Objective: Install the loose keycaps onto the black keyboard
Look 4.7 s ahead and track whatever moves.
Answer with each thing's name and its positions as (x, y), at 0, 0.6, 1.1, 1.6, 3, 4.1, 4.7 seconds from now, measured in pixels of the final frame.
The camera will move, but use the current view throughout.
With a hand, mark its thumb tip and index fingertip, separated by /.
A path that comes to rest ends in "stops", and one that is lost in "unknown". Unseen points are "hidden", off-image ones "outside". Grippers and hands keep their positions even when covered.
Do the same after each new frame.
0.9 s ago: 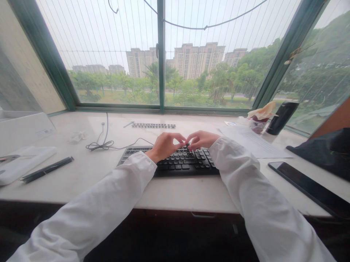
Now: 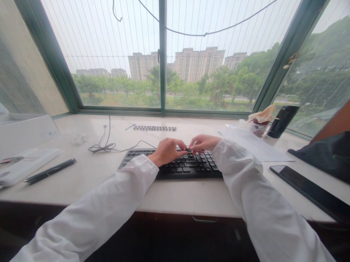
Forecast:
small black keycap: (188, 150) (190, 154) stops
left hand: (188, 152)/(186, 150) (189, 155)/(191, 154) stops
right hand: (188, 151)/(191, 151) (190, 156)/(194, 157) (190, 156)/(195, 157) (191, 156)/(195, 157) (193, 158)/(191, 157) stops

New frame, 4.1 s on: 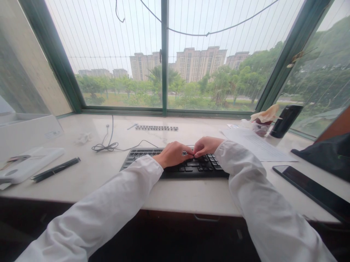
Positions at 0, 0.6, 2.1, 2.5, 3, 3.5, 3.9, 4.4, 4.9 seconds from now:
left hand: (191, 157)/(193, 155) (192, 155)/(192, 155) (192, 156)/(192, 155) (193, 156)/(192, 154) (191, 155)/(192, 155) (190, 156)/(192, 156) (189, 159)/(192, 160) (187, 158)/(190, 160) (191, 161)/(187, 163)

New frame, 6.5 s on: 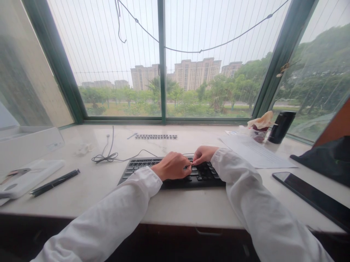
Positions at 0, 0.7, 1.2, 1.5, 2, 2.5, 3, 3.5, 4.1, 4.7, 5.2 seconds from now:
left hand: (190, 167)/(188, 171) (193, 163)/(188, 163) (193, 164)/(187, 164) (193, 165)/(187, 162) (191, 165)/(187, 160) (192, 167)/(186, 161) (183, 153)/(179, 149) (156, 145)/(158, 144) (157, 143)/(158, 144) (175, 138)/(173, 136) (175, 138)/(173, 137)
right hand: (193, 167)/(194, 164) (193, 166)/(193, 163) (193, 166)/(193, 164) (192, 167)/(193, 164) (192, 167)/(193, 165) (193, 167)/(194, 165) (203, 149)/(203, 148) (206, 146)/(210, 145) (198, 153)/(204, 150) (202, 148)/(203, 145) (202, 148)/(201, 145)

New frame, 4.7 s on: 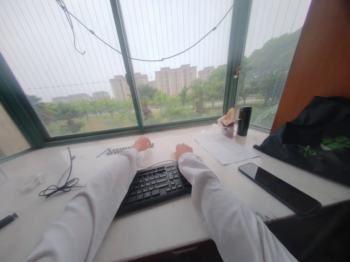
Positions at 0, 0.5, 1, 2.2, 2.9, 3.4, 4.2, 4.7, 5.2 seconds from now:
small black keycap: (152, 145) (153, 145) (156, 148) (143, 160) (145, 162) (146, 161) (147, 159) (145, 157) (145, 155)
small white wipe: hidden hidden (168, 145) (135, 167) (143, 164) (140, 162) (140, 166) stops
left hand: (151, 147)/(150, 145) (151, 147)/(150, 145) (155, 149)/(155, 147) (149, 162)/(149, 159) (150, 164)/(149, 162) (151, 162)/(150, 156) (150, 160)/(148, 154) (149, 158)/(150, 154) (148, 157)/(148, 154)
right hand: (177, 153)/(177, 150) (175, 153)/(175, 150) (170, 142)/(173, 143) (146, 163)/(153, 156) (149, 158)/(154, 157) (147, 162)/(154, 163) (150, 160)/(149, 158) (150, 154)/(149, 155) (149, 153)/(148, 153)

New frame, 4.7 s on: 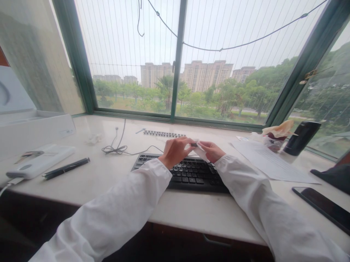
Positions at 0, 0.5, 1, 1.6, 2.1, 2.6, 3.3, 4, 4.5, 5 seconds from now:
small black keycap: (194, 145) (195, 143) (196, 142) (195, 143) (194, 142) (194, 142) (196, 141) (194, 143) (192, 142) (193, 135)
small white wipe: (200, 151) (201, 150) (201, 149) (201, 148) (202, 147) (199, 147) (201, 148) (199, 147) (198, 147) (213, 143)
left hand: (195, 147)/(195, 143) (195, 146)/(194, 143) (197, 144)/(196, 142) (196, 147)/(198, 142) (196, 144)/(196, 140) (196, 146)/(196, 144) (196, 145)/(196, 141) (195, 145)/(196, 141) (195, 144)/(193, 141) (193, 138)/(191, 134)
right hand: (198, 143)/(192, 144) (198, 143)/(193, 142) (199, 140)/(193, 142) (197, 144)/(198, 144) (200, 140)/(195, 140) (196, 144)/(194, 143) (197, 144)/(197, 142) (196, 145)/(197, 143) (196, 142)/(198, 141) (217, 132)/(217, 134)

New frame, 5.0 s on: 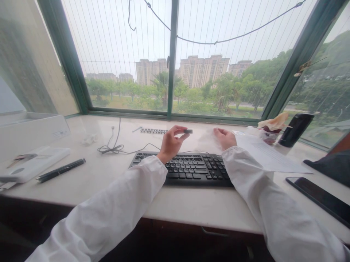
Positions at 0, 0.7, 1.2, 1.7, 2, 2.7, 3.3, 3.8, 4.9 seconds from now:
small black keycap: (189, 131) (187, 135) (187, 135) (191, 142) (189, 144) (196, 151) (196, 156) (197, 158) (197, 159)
small white wipe: (209, 138) (208, 140) (202, 144) hidden hidden hidden hidden hidden hidden
left hand: (189, 135)/(187, 131) (188, 138)/(185, 136) (189, 138)/(187, 136) (191, 143)/(193, 141) (191, 145)/(194, 143) (196, 153)/(196, 150) (195, 158)/(198, 158) (195, 158)/(198, 159) (194, 159)/(196, 162)
right hand: (213, 127)/(213, 129) (211, 129)/(213, 131) (199, 135)/(199, 137) (192, 142)/(193, 147) (192, 143)/(193, 149) (198, 151)/(197, 151) (198, 157)/(197, 157) (198, 158)/(198, 158) (199, 162)/(198, 159)

